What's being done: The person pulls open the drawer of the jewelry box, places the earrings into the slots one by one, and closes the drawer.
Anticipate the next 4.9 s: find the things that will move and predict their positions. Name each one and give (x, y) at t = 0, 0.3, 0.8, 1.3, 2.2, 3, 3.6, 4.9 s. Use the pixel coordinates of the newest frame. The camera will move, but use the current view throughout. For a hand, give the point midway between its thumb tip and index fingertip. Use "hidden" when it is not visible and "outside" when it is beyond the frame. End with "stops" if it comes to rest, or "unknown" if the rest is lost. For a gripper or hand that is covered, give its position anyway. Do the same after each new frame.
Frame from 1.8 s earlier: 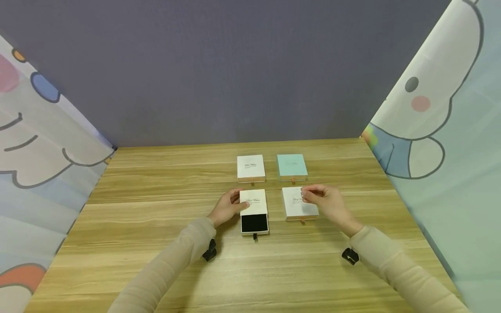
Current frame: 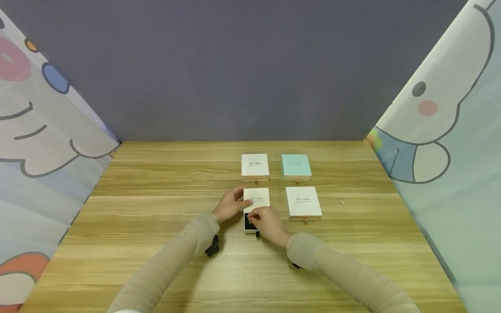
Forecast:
right hand: (246, 222) (246, 221) (248, 221) (247, 224) (247, 223) (247, 223) (247, 224) (268, 228)

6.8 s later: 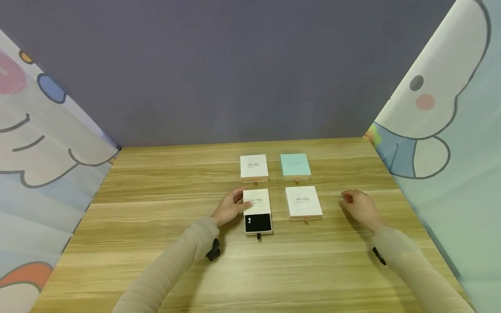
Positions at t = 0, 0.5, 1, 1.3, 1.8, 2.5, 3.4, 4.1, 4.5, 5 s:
small pearl earring: hidden hidden hidden hidden (343, 194) (332, 186) (289, 206) (270, 216) (265, 216) (264, 217)
right hand: (346, 200) (345, 200) (347, 202) (348, 203) (347, 193) (333, 188) (288, 211) (269, 222) (264, 221) (263, 222)

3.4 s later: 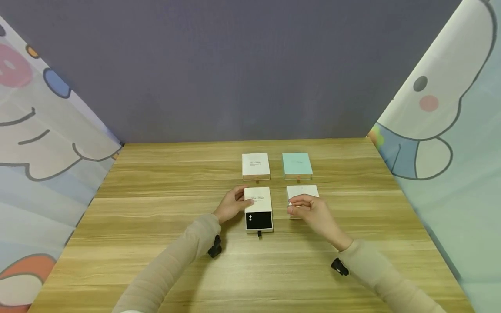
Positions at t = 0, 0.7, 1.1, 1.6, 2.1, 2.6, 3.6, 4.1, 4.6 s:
small pearl earring: (290, 204) (271, 214) (266, 214) stops
right hand: (289, 209) (270, 220) (264, 218) stops

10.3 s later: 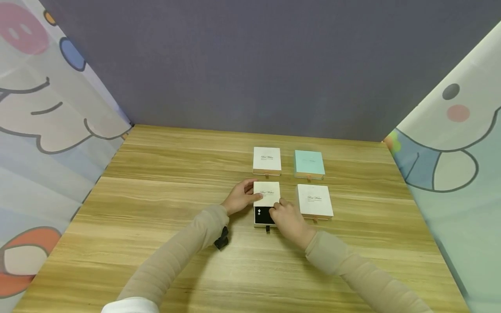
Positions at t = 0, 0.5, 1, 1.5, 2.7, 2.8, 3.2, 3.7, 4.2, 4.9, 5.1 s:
right hand: (276, 217) (275, 214) (275, 214) (274, 218) (279, 223) (277, 223) (275, 223) (276, 224) (267, 234) (264, 234) (263, 233)

